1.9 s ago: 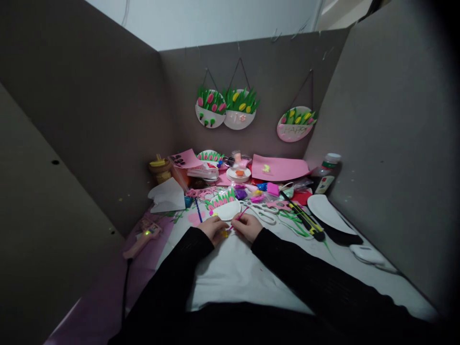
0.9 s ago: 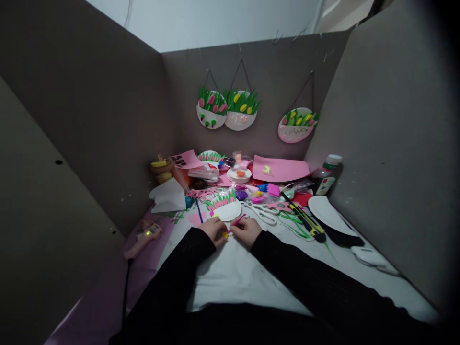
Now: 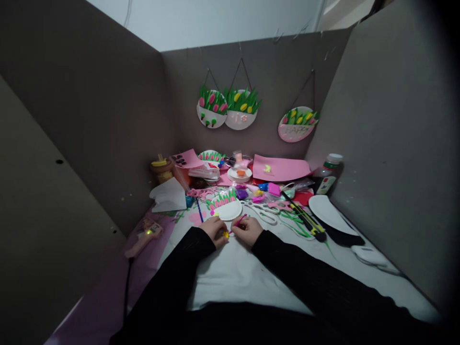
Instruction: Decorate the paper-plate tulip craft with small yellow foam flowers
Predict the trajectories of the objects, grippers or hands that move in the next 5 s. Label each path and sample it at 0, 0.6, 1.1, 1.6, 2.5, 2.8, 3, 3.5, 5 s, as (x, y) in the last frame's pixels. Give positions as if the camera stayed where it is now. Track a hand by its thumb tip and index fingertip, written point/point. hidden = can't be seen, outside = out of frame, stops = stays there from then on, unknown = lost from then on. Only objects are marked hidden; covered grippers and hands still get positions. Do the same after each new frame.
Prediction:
thin pink sculpting tool: (240, 220) (239, 222) (240, 221) (239, 223) (238, 224) (242, 219) (240, 221) (239, 223) (256, 226)
left hand: (227, 241)/(226, 231) (227, 240)/(226, 232) (225, 241)/(226, 229) (225, 239)/(226, 231) (225, 240)/(226, 232) (224, 238)/(229, 230) (225, 241)/(228, 227) (226, 240)/(225, 232) (202, 213)/(208, 211)
right hand: (233, 227)/(231, 231) (233, 228)/(231, 232) (232, 227)/(230, 230) (232, 228)/(230, 232) (232, 230)/(229, 233) (234, 224)/(233, 227) (233, 227)/(231, 230) (232, 228)/(230, 232) (254, 220)/(247, 216)

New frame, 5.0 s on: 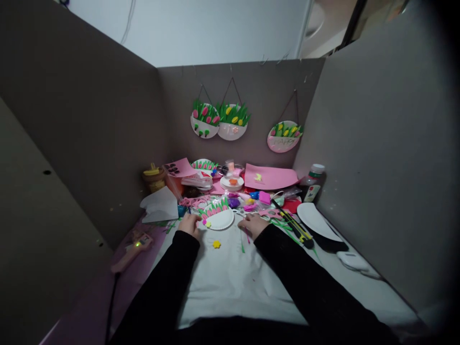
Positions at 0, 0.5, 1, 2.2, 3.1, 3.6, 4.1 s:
small yellow flower: (216, 244) (216, 244) (216, 244) (216, 244) (217, 250) (219, 245) (227, 228)
pink hot glue gun: (133, 251) (133, 251) (133, 251) (152, 216) (174, 224) (182, 223) hidden
right hand: (246, 229)/(239, 225) (223, 248)/(218, 242) (218, 252)/(215, 241) (220, 253)/(215, 240) (219, 250)/(219, 247) (222, 245)/(221, 244) (234, 233)/(229, 232)

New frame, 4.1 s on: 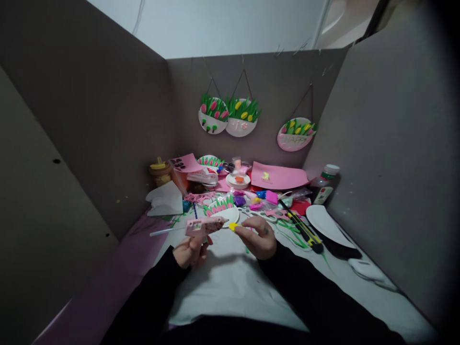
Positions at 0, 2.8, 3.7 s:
small yellow flower: (233, 226) (218, 223) (218, 225)
right hand: (240, 231)/(234, 230) (221, 221)/(221, 221) (222, 222)/(221, 223)

